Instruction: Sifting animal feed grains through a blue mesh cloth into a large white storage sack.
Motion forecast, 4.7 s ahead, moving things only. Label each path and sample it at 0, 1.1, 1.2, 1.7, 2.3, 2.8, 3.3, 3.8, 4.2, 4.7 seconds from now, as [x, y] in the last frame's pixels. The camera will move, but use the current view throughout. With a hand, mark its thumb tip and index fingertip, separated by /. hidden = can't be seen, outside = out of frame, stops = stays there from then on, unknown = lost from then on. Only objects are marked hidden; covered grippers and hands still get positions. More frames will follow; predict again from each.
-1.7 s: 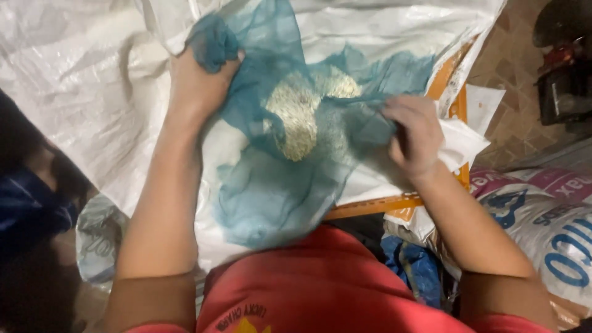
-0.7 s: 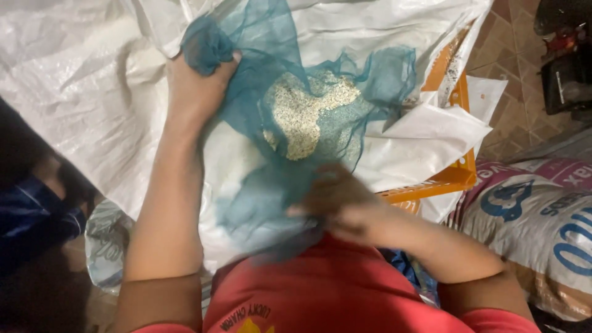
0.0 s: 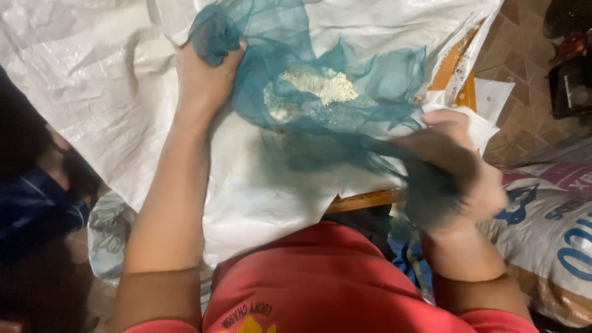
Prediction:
blue mesh cloth with feed grains: [310, 104] [296, 120] [297, 120] [300, 111] [302, 109] [301, 110] [300, 113] [296, 118] [296, 125] [299, 121]
left hand: [243, 37]/[224, 18] [240, 41]/[230, 38] [239, 41]/[229, 36] [240, 40]/[226, 43] [243, 37]/[230, 45] [243, 37]/[231, 43] [244, 39]/[233, 47] [243, 40]/[228, 39] [243, 43]/[228, 42] [244, 42]/[227, 34]
right hand: [378, 145]/[382, 146] [362, 51]/[368, 53] [356, 44]/[365, 49] [362, 33]/[374, 34] [368, 34]/[376, 27] [361, 137]/[359, 123] [374, 120]/[356, 115] [370, 129]/[371, 111] [380, 122]/[371, 115] [385, 145]/[352, 139]

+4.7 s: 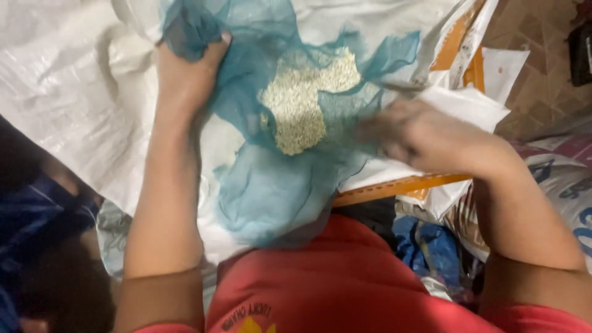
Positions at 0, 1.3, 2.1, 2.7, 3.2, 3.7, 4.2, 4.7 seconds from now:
blue mesh cloth with feed grains: [291, 118] [290, 105] [296, 111] [300, 114] [310, 92] [300, 113] [286, 116] [283, 115]
right hand: [381, 140]/[347, 135] [369, 4]/[380, 3] [311, 219]/[276, 201] [317, 203]/[298, 199] [383, 144]/[373, 136] [309, 220]/[298, 194] [305, 128]/[287, 96] [289, 99]/[279, 98]

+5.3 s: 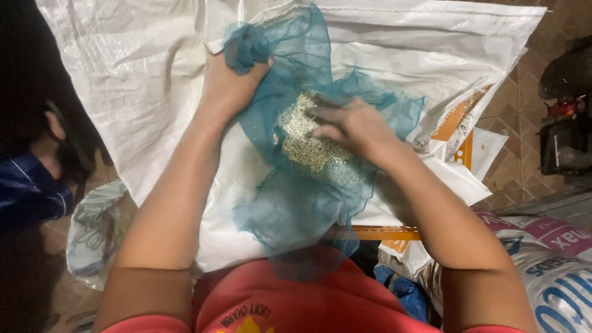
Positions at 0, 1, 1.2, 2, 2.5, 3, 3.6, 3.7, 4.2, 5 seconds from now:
left hand: [269, 59]/[265, 58] [270, 59]/[264, 65] [270, 59]/[264, 62] [269, 59]/[260, 61] [270, 58]/[262, 60] [270, 59]/[255, 46] [270, 57]/[250, 39] [271, 57]/[250, 39] [270, 59]/[250, 41] [284, 59]/[254, 38]
right hand: [308, 130]/[311, 119] [322, 135]/[304, 124] [329, 111]/[333, 115] [327, 125]/[310, 126] [305, 142]/[303, 121] [315, 130]/[319, 127] [310, 135]/[308, 130] [312, 131]/[311, 126] [309, 142]/[305, 121] [308, 134]/[312, 128]

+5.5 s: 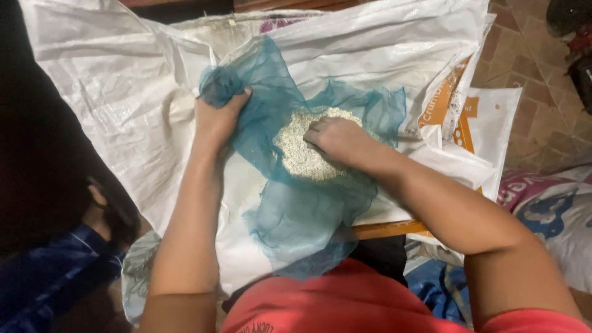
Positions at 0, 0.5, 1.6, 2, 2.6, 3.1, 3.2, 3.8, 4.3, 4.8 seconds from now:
left hand: [254, 87]/[232, 77] [252, 87]/[231, 76] [250, 88]/[233, 78] [247, 85]/[238, 83] [248, 87]/[240, 87] [244, 88]/[232, 80] [244, 88]/[236, 81] stops
right hand: [307, 144]/[310, 141] [297, 163]/[297, 138] [330, 167]/[301, 143] [329, 137]/[311, 128] [309, 153]/[302, 140] [322, 139]/[305, 137] [326, 131]/[315, 125] [303, 168]/[294, 165] [301, 148]/[309, 139] [310, 141]/[309, 147]

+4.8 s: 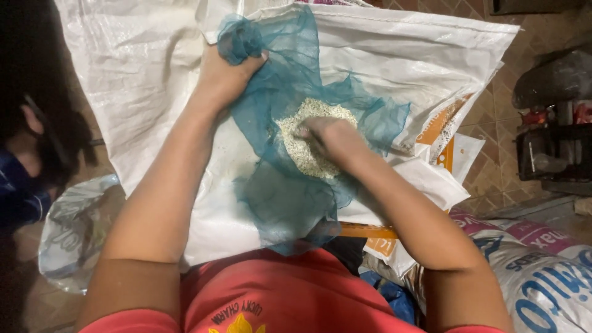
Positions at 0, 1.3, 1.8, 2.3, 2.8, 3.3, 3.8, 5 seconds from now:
blue mesh cloth with feed grains: [300, 139] [298, 135] [300, 136] [298, 137] [298, 137] [301, 139] [304, 140] [331, 132]
right hand: [309, 130]/[306, 136] [327, 118]/[330, 120] [332, 157]/[301, 115] [331, 120]/[325, 122] [300, 142]/[291, 110] [319, 161]/[291, 128] [378, 117]/[398, 92] [429, 91]/[431, 85]

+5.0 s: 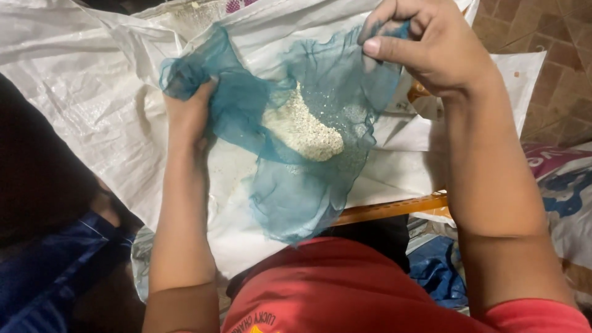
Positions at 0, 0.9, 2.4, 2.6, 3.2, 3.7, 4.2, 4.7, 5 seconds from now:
left hand: [214, 76]/[202, 66] [227, 70]/[189, 65] [227, 70]/[188, 67] [226, 69]/[187, 66] [225, 69]/[186, 67] [226, 70]/[188, 66] [225, 70]/[186, 67] [225, 70]/[192, 68] [213, 75]/[202, 72]
right hand: [363, 52]/[364, 44] [317, 150]/[288, 137] [281, 128]/[298, 122] [290, 142]/[291, 130] [278, 137]/[297, 131] [290, 136]/[294, 134] [287, 122]/[291, 120] [288, 144]/[277, 125] [329, 137]/[287, 130]

